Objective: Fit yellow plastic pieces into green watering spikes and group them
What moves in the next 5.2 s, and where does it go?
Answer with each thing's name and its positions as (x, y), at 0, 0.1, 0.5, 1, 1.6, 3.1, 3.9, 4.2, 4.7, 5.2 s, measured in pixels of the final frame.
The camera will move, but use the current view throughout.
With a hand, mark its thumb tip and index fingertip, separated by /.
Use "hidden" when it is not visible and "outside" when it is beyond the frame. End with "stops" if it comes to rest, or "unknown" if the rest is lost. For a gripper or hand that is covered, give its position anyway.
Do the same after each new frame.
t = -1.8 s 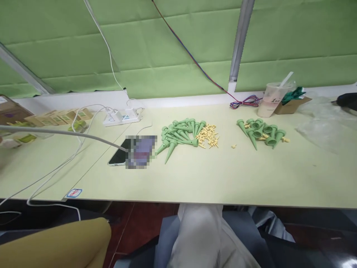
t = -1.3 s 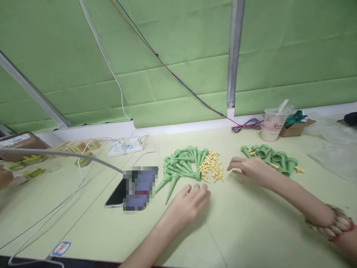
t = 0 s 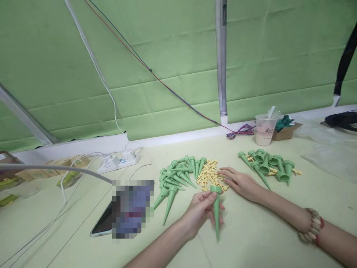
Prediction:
green watering spike: (216, 208) (211, 202) (225, 227) (226, 220) (234, 221) (227, 212) (230, 214) (227, 214) (231, 219) (230, 218)
left hand: (217, 190)/(223, 193) (211, 185)/(222, 193) (236, 214)/(234, 225) (227, 201)/(236, 221) (241, 225)/(243, 213) (233, 209)/(237, 208) (236, 214)/(238, 208) (231, 211)/(235, 209) (236, 214)/(240, 213) (235, 212)/(239, 211)
right hand: (225, 178)/(216, 174) (222, 184)/(215, 174) (218, 188)/(212, 185) (216, 178)/(213, 178) (206, 186)/(201, 174) (215, 174)/(212, 168) (213, 177)/(210, 166) (211, 184)/(208, 182) (215, 174)/(213, 174) (215, 175)/(214, 173)

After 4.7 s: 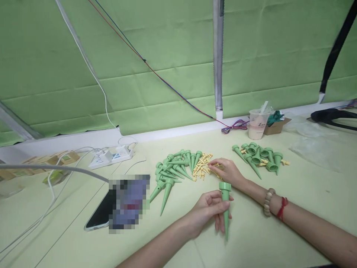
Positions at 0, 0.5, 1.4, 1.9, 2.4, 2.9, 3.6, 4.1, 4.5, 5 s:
green watering spike: (226, 205) (225, 205) (222, 208) (222, 204) (199, 176) (202, 181) (196, 181) (203, 181) (204, 184) (202, 188)
small yellow plastic piece: hidden hidden hidden (212, 157) (215, 161) (212, 165) (214, 164) (211, 172) (211, 176) (210, 182)
left hand: (230, 201)/(234, 201) (230, 199)/(233, 199) (227, 204)/(230, 202) (226, 199)/(229, 200) (205, 176)/(201, 168) (210, 181)/(204, 178) (202, 177)/(198, 170) (211, 180)/(209, 178) (215, 185)/(206, 174) (216, 191)/(205, 182)
right hand: (210, 166)/(209, 166) (211, 167)/(209, 165) (199, 173)/(197, 173) (210, 157)/(208, 154) (215, 162)/(210, 158) (214, 164)/(212, 165) (216, 163)/(213, 162) (211, 173)/(210, 171) (210, 176)/(209, 175) (209, 182)/(207, 181)

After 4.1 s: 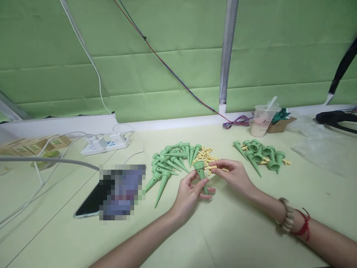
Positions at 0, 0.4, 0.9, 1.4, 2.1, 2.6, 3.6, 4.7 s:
green watering spike: (202, 176) (202, 179) (200, 183) (200, 180) (202, 183) (203, 183) (204, 184) (202, 181)
small yellow plastic piece: (211, 167) (210, 171) (209, 177) (209, 182) (207, 177) (209, 184) (212, 179) (209, 175)
left hand: (211, 176)/(208, 173) (215, 181)/(205, 169) (215, 188)/(204, 176) (207, 188)/(201, 177) (216, 186)/(209, 188) (212, 190)/(209, 188) (210, 178)/(216, 185) (211, 184)/(210, 184)
right hand: (211, 168)/(209, 166) (210, 172)/(208, 170) (208, 178)/(206, 177) (205, 183)/(206, 187) (212, 178)/(209, 180) (210, 177)/(218, 193) (213, 183)/(216, 185) (209, 182)/(214, 184)

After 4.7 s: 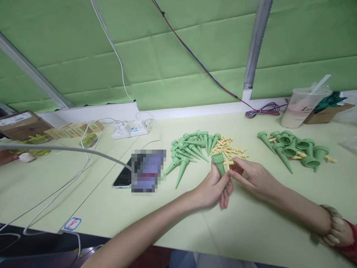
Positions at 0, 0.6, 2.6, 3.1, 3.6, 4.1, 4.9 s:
green watering spike: (220, 168) (222, 171) (221, 168) (205, 156) (214, 161) (219, 161) (222, 160)
small yellow plastic piece: hidden hidden hidden hidden (241, 161) (237, 151) (230, 157)
left hand: (231, 172)/(229, 172) (232, 174)/(232, 175) (234, 182)/(230, 177) (222, 163)/(212, 163) (223, 160)/(219, 164) (222, 157)/(225, 163) (231, 166)/(224, 170)
right hand: (230, 170)/(234, 173) (232, 170)/(235, 173) (229, 168)/(237, 185) (242, 149)/(246, 151) (245, 162)/(246, 162) (238, 148)/(232, 148) (229, 163)/(227, 158)

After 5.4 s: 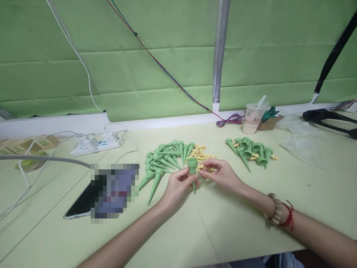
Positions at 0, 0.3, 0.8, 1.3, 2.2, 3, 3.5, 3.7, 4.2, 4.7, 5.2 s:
left hand: (201, 174)/(199, 176) (195, 168)/(193, 172) (195, 171)/(184, 179) (196, 176)/(196, 183) (194, 173)/(195, 180) (197, 172)/(190, 182) (196, 174)/(194, 183) (197, 175)/(191, 184) (198, 171)/(195, 176) (203, 175)/(200, 177) (200, 176)/(190, 184)
right hand: (199, 172)/(199, 168) (204, 163)/(200, 158) (205, 164)/(202, 159) (205, 161)/(204, 180) (201, 167)/(201, 176) (204, 166)/(205, 176) (203, 167)/(210, 180) (204, 165)/(209, 179) (204, 167)/(202, 163) (206, 167)/(204, 164) (205, 167)/(205, 167)

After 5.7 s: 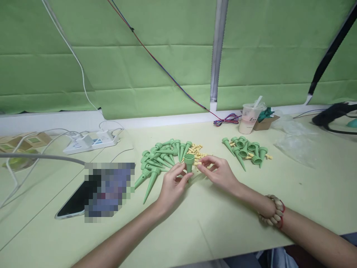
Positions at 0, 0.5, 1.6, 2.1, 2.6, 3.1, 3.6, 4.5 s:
small yellow plastic piece: (198, 164) (201, 167) (200, 165) (200, 167) (203, 170) (200, 166) (201, 170) (202, 168)
left hand: (192, 172)/(190, 178) (193, 175)/(192, 181) (191, 172)/(192, 175) (192, 175)/(193, 176) (189, 174)/(194, 171) (194, 176)/(192, 182) (191, 175)/(191, 179) (195, 176)/(196, 179)
right hand: (198, 165)/(199, 165) (201, 166)/(202, 175) (200, 167)/(200, 173) (199, 165)/(206, 176) (199, 163)/(206, 175) (200, 166)/(205, 175) (198, 166)/(206, 176) (195, 173)/(194, 171)

